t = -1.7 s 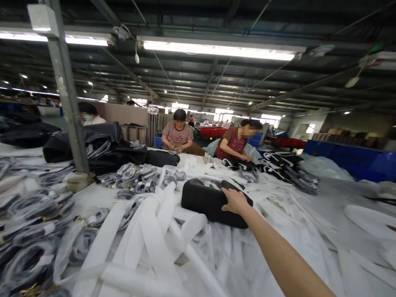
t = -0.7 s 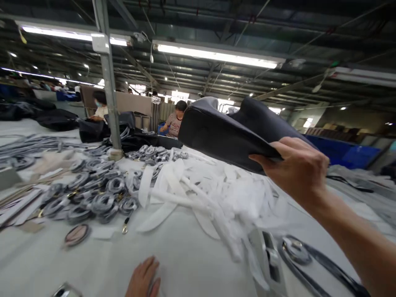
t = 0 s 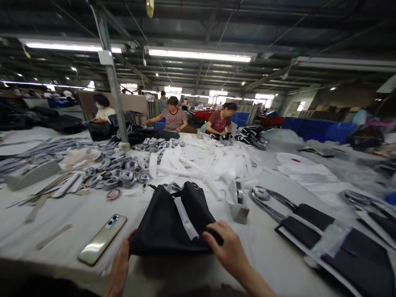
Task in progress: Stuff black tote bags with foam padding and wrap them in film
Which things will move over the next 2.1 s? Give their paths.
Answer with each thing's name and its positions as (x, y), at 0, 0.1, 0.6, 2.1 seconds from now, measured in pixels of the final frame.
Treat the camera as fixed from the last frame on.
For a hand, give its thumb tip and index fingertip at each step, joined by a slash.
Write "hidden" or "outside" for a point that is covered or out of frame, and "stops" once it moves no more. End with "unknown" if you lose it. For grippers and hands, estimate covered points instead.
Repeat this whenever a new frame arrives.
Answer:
black tote bag: (173, 221) (180, 223) (181, 220) (205, 225)
left hand: (129, 237)/(135, 228) (138, 235)/(138, 226) (147, 219)/(143, 224) unknown
right hand: (206, 234)/(206, 228) (217, 213)/(219, 209) (212, 208)/(213, 214) (214, 219)/(214, 221)

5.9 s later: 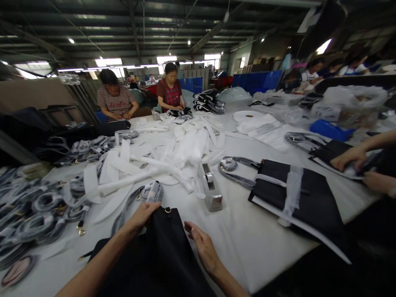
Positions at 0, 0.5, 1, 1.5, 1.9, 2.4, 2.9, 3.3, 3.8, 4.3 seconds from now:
black tote bag: (155, 260) (143, 266) (148, 261) (134, 277) (147, 262) (162, 258) (148, 270) (148, 264) (138, 279) (145, 270)
left hand: (161, 201)/(157, 213) (157, 202)/(153, 214) (169, 194)/(163, 206) (76, 213)/(81, 218) (110, 234)/(105, 241) (114, 229)/(115, 234) outside/(61, 267) outside/(78, 263) outside outside
right hand: (193, 226)/(186, 219) (172, 245)/(164, 239) (171, 223)/(163, 219) (177, 202)/(171, 210) (161, 218)/(161, 216) (168, 215)/(169, 207) (187, 220)/(187, 219) (180, 248)/(183, 216) outside/(174, 278) (186, 274)/(191, 263)

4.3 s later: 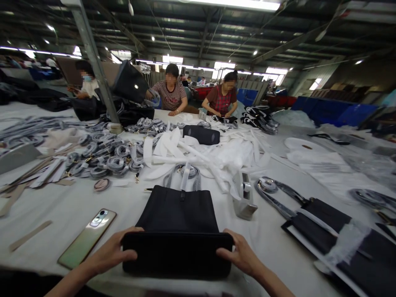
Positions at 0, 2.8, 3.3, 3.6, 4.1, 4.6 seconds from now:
black tote bag: (178, 231) (180, 202) stops
long white foam strip: (204, 159) (204, 159) (190, 126) (185, 126) (224, 129) (148, 136)
right hand: (218, 249)/(223, 245) (210, 157)/(213, 154) (197, 135)/(198, 145) (201, 139)/(204, 146) (216, 148)/(214, 151) (203, 157)/(200, 151)

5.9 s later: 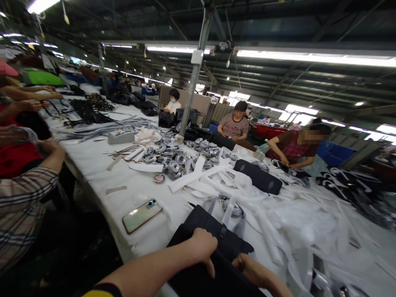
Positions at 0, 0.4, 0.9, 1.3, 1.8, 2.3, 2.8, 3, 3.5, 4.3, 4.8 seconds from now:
black tote bag: (210, 256) (211, 266) (214, 273) (213, 274) (212, 262) (205, 266) (207, 265) (214, 277) (216, 282) (217, 276) (205, 274)
long white foam strip: hidden hidden hidden hidden (228, 275) (214, 243) (227, 255) (236, 263) (227, 275) hidden hidden
left hand: (217, 281)/(210, 249) (216, 271)/(203, 249) (217, 270)/(203, 249) (218, 272)/(204, 249) outside/(208, 264) outside/(208, 268) outside/(214, 264) outside/(206, 269) outside/(206, 268) outside/(214, 268) (226, 283)/(209, 263)
right hand: (235, 276)/(234, 283) (255, 283)/(251, 284) outside outside (203, 244)/(200, 241) (193, 208)/(199, 210) (239, 252)/(241, 256) (238, 273)/(245, 289) (239, 289)/(228, 280) (238, 283)/(230, 287) (262, 285)/outside

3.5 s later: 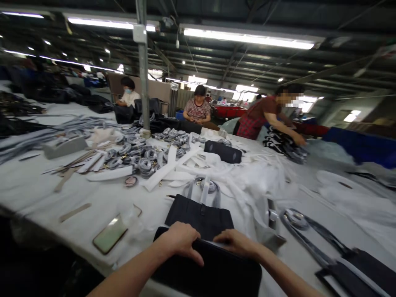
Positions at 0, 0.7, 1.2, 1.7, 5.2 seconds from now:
black tote bag: (204, 252) (204, 243) (199, 247) (196, 250) (208, 238)
left hand: (204, 268)/(192, 247) (215, 264)/(199, 243) (211, 250)/(195, 240) (207, 239)/(194, 237) (218, 261)/(221, 241)
right hand: (221, 249)/(212, 247) (219, 245)/(214, 251) (237, 236)/(239, 252) (278, 250)/(273, 251) unknown

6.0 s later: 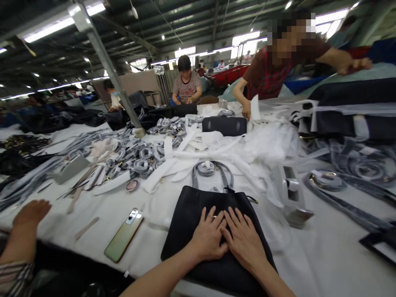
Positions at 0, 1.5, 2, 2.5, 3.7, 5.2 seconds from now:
black tote bag: (215, 239) (212, 233) (208, 242) (208, 244) (212, 229) (205, 221)
left hand: (232, 243)/(230, 216) (168, 219)/(169, 225) (166, 221)/(167, 230) unknown
right hand: (224, 229)/(224, 213) (219, 231)/(221, 212) (219, 238)/(224, 215) (219, 238)/(224, 216) (215, 191)/(217, 189) (203, 176)/(204, 173)

